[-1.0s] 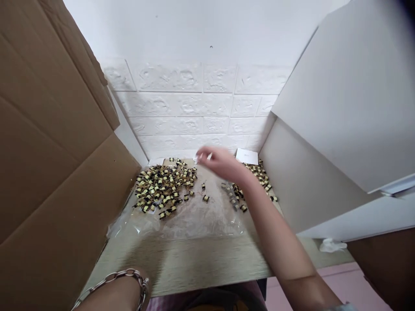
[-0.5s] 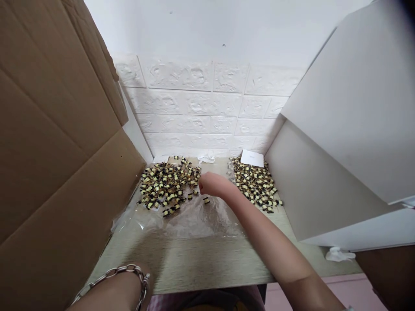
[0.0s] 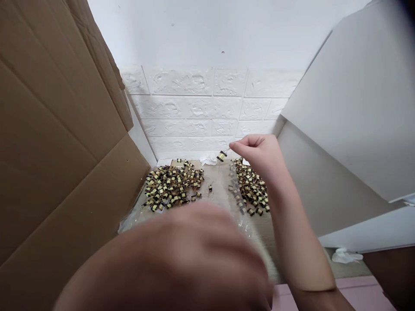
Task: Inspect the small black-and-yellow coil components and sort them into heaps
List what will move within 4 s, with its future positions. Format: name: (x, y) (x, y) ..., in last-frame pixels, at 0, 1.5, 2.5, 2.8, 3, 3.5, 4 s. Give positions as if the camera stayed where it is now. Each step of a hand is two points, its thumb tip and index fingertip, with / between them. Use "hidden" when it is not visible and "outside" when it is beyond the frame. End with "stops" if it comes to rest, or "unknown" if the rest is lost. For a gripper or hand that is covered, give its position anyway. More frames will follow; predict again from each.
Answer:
small black-and-yellow coil: (222, 156) (221, 143) (223, 145) (226, 156) (223, 161) (221, 147) (217, 144)
left hand: (229, 262)/(242, 231) (226, 148)/(221, 141) (229, 149)/(226, 141) (226, 146)/(226, 141) (225, 149)/(225, 149) (217, 138)/(215, 143) (213, 134)/(211, 139)
right hand: (234, 145)/(237, 155) (232, 141)/(233, 135) (233, 140)/(230, 143) (228, 147)/(225, 151) (225, 150)/(224, 158) (225, 143)/(228, 144) (225, 150)/(226, 158)

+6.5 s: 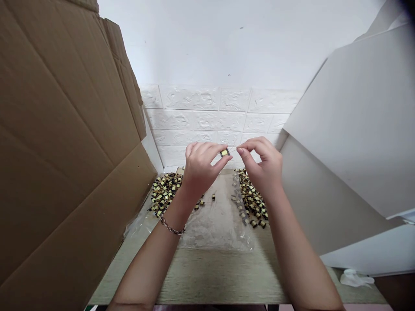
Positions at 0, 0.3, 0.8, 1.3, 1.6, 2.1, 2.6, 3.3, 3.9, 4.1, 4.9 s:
left hand: (232, 157)/(228, 150) (232, 156)/(228, 150) (229, 154)/(224, 149) (227, 155)/(224, 149) (229, 155)/(224, 150) (230, 156)/(228, 153) (224, 155)/(221, 154) stops
right hand: (240, 149)/(239, 153) (241, 150)/(241, 154) (236, 154)/(234, 158) (228, 161)/(225, 163) (235, 155)/(234, 159) (236, 154)/(235, 154) (229, 161)/(228, 160) (230, 155)/(230, 154) (244, 153)/(237, 152) (244, 154)/(236, 152) (227, 156)/(229, 158)

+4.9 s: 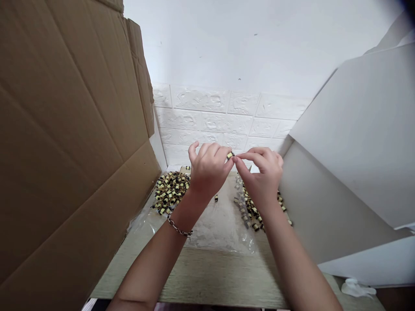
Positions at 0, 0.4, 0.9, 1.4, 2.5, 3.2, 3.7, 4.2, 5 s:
small black-and-yellow coil: (230, 155) (231, 156) (231, 156) (231, 155) (242, 158) (241, 158) (243, 160) (240, 160) (238, 159)
left hand: (233, 156)/(230, 154) (234, 156)/(231, 154) (235, 156)/(232, 154) (235, 156)/(231, 154) (247, 161)/(244, 156) (246, 159)/(244, 155) (247, 161)/(247, 156) (245, 163)/(243, 158) (243, 161)/(240, 156)
right hand: (237, 157)/(238, 160) (240, 155)/(239, 159) (243, 155)/(239, 158) (244, 155)/(241, 161) (255, 152)/(257, 156) (242, 158)/(239, 159) (239, 154)/(238, 156) (262, 145)/(256, 145) (250, 156)/(247, 157)

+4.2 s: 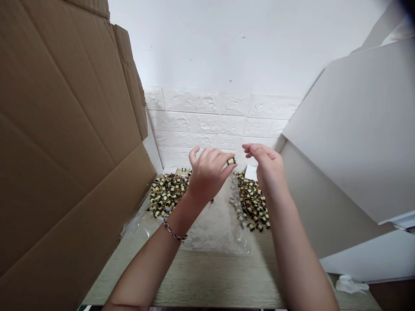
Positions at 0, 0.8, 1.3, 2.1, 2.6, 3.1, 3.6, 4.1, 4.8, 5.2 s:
small black-and-yellow coil: (231, 161) (228, 160) (232, 165) (237, 169) (236, 167) (229, 160) stops
left hand: (235, 164)/(233, 158) (234, 162)/(231, 157) (234, 167)/(233, 162) (239, 172)/(240, 166) (242, 172)/(241, 164) (238, 165)/(234, 158) (235, 163)/(232, 158) stops
right hand: (251, 146)/(245, 146) (239, 157)/(237, 158) (240, 157)/(238, 159) (245, 156)/(242, 161) (245, 159)/(244, 163) (245, 158)/(245, 164) (245, 154)/(243, 159) (239, 153)/(238, 159) (236, 153)/(233, 152) (239, 153)/(236, 155)

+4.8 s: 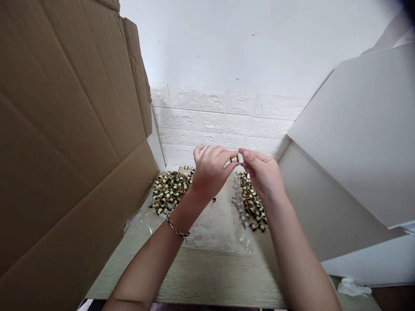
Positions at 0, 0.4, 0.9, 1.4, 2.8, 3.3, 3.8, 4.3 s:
right hand: (243, 152)/(239, 151) (246, 152)/(243, 154) (250, 151)/(247, 157) (253, 150)/(249, 153) (246, 153)/(243, 159) (246, 153)/(244, 155) (247, 152)/(244, 157) (244, 153)/(247, 161)

